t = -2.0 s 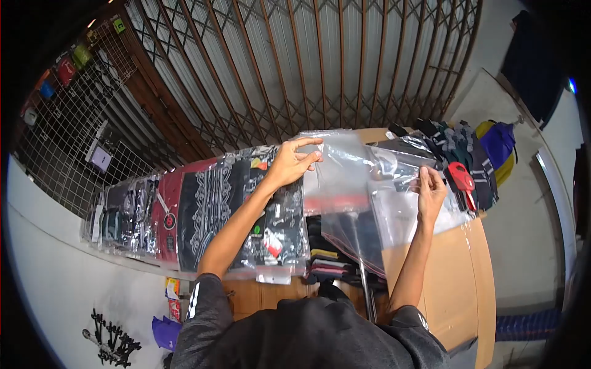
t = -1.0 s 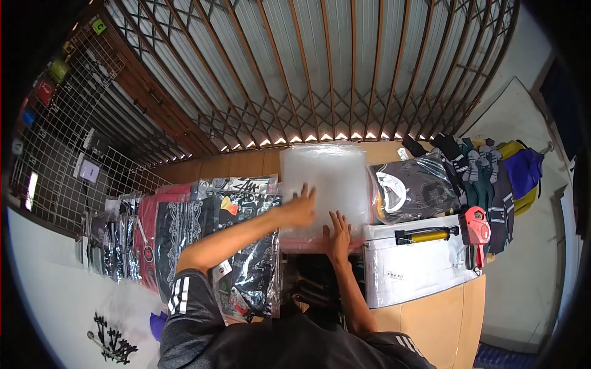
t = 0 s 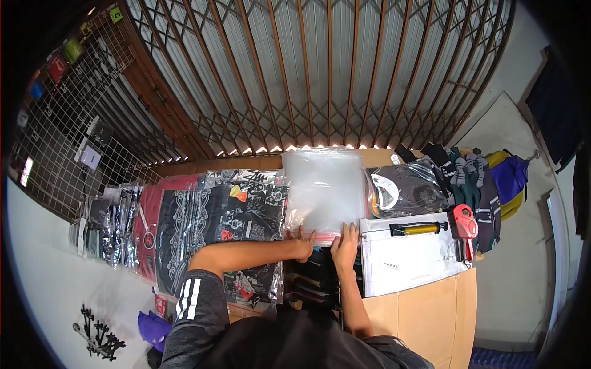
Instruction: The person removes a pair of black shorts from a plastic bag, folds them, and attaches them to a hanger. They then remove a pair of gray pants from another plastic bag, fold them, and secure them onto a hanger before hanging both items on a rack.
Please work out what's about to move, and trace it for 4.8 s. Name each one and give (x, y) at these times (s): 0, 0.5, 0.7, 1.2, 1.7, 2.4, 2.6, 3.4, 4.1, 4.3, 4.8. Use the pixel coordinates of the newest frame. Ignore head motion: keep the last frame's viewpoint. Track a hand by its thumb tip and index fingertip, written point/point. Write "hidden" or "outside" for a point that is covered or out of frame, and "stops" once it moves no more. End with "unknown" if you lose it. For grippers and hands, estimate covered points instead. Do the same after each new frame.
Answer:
left hand: (301, 249)/(312, 226) (305, 258)/(318, 231) (317, 311)/(330, 283) outside/(277, 366) outside outside outside outside outside outside outside
right hand: (339, 238)/(346, 224) (327, 259)/(336, 248) (320, 303)/(325, 296) (302, 368)/(307, 363) outside outside outside outside outside outside outside

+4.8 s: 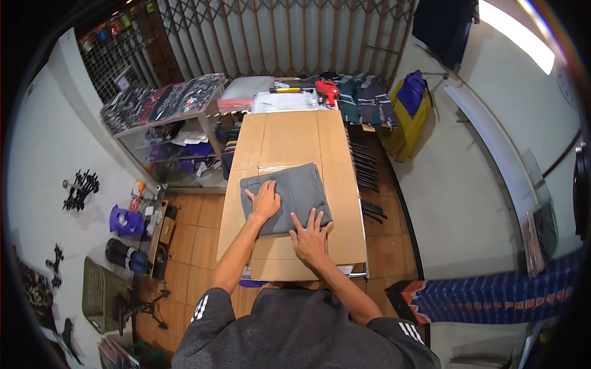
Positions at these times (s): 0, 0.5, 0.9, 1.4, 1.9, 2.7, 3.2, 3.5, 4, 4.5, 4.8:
gray pants: (285, 198) (287, 192) (286, 182) (284, 213) (292, 214) (289, 216) (292, 255) (293, 251) (296, 207) stops
left hand: (276, 195)/(273, 182) (279, 174)/(280, 167) (276, 193)/(277, 188) (273, 257)/(277, 246) (279, 176)/(264, 160) (274, 279)/(274, 273) (278, 350)/(281, 349) (276, 353)/(277, 347) (223, 355)/(224, 354) (186, 358)/(188, 358) (174, 351)/(176, 351)
right hand: (292, 231)/(296, 213) (287, 224)/(291, 208) (290, 213)/(298, 197) (334, 245)/(336, 239) (274, 258)/(287, 237) (336, 283)/(314, 275) (318, 346)/(312, 338) (319, 346)/(316, 339) (305, 352)/(305, 354) (213, 320)/(216, 318) (208, 317)/(213, 315)

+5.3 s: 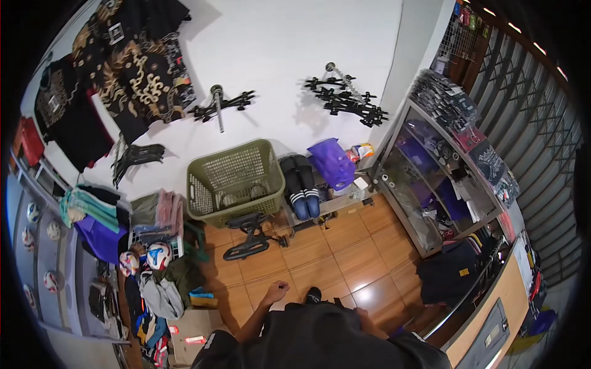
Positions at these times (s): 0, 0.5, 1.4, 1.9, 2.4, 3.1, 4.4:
black clip hanger: hidden (355, 107) (357, 100) (364, 104) (398, 193) (391, 364) (498, 355)
left hand: (289, 286)/(287, 284) (327, 198)/(327, 198) (324, 105)/(323, 107) (332, 112)/(331, 115) (377, 177)/(377, 175) (405, 330)/(409, 328) (485, 331)/(484, 322)
right hand: (354, 306)/(354, 306) (373, 224)/(371, 225) (388, 117)/(388, 118) (395, 127)/(398, 128) (411, 238)/(410, 241) outside outside

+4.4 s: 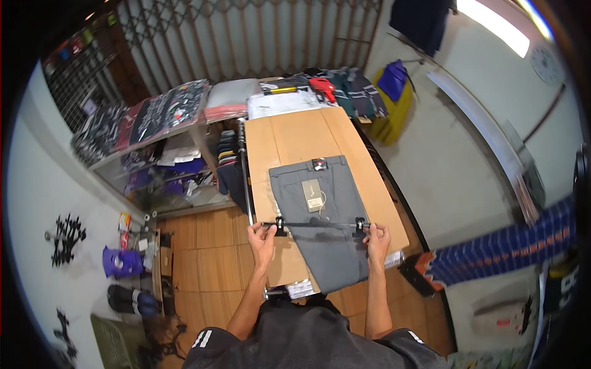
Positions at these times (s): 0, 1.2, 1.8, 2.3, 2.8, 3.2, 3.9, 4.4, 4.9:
black clip hanger: (319, 225) (312, 155) (308, 154) (308, 149) (308, 152) (308, 155) (315, 155) (321, 156) (315, 160)
left hand: (274, 227)/(262, 223) (274, 173)/(261, 169) (276, 175)/(260, 169) (275, 170)/(268, 171) (277, 168)/(267, 167) (270, 170)/(261, 171) (270, 172)/(259, 171) (334, 150)/(324, 145) (332, 136)/(323, 151)
right hand: (373, 224)/(373, 226) (299, 154)/(298, 146) (275, 166)/(274, 158) (273, 149)/(274, 150) (274, 150)/(275, 151) (274, 156)/(275, 157) (339, 158)/(348, 149) (337, 170)/(347, 160) (342, 167)/(347, 162)

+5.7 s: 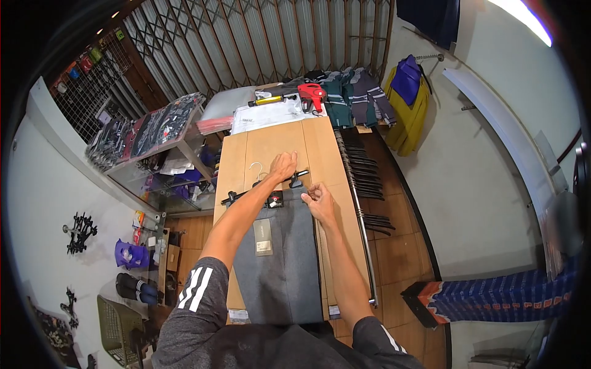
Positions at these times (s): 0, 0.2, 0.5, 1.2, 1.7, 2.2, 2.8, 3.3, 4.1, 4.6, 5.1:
gray pants: (277, 256) (277, 255) (278, 256) (278, 254) (287, 252) (291, 262) (302, 355) outside hidden hidden hidden
black clip hanger: (263, 186) (264, 187) (264, 188) (265, 192) (274, 189) (282, 207) (312, 356) outside hidden hidden hidden
left hand: (296, 152)/(290, 165) (296, 154)/(290, 165) (296, 154)/(291, 166) (298, 158)/(293, 171) (258, 197)/(239, 195) (240, 217)/(240, 217) (252, 350)/(258, 345) outside unknown
right hand: (303, 195)/(310, 191) (302, 195)/(309, 191) (304, 194)/(311, 191) (306, 193)/(320, 191) (319, 196)/(332, 193) (327, 224)/(338, 215) outside outside unknown

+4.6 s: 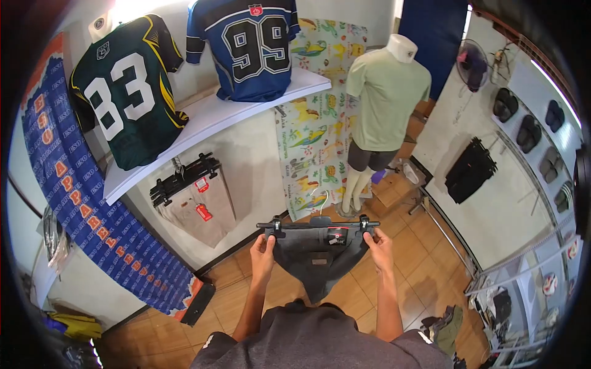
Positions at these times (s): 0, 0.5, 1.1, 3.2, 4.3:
gray pants: (319, 257) (312, 185) (296, 153) (273, 159) hidden
black clip hanger: (319, 223) (303, 157) (282, 128) (271, 124) hidden
left hand: (272, 236)/(276, 237) (275, 170)/(275, 175) (264, 138)/(263, 142) (285, 325)/(288, 327) outside
right hand: (364, 233)/(364, 228) (340, 151)/(339, 149) (315, 118)/(315, 118) (307, 254)/(307, 255) (160, 324)/(161, 325)

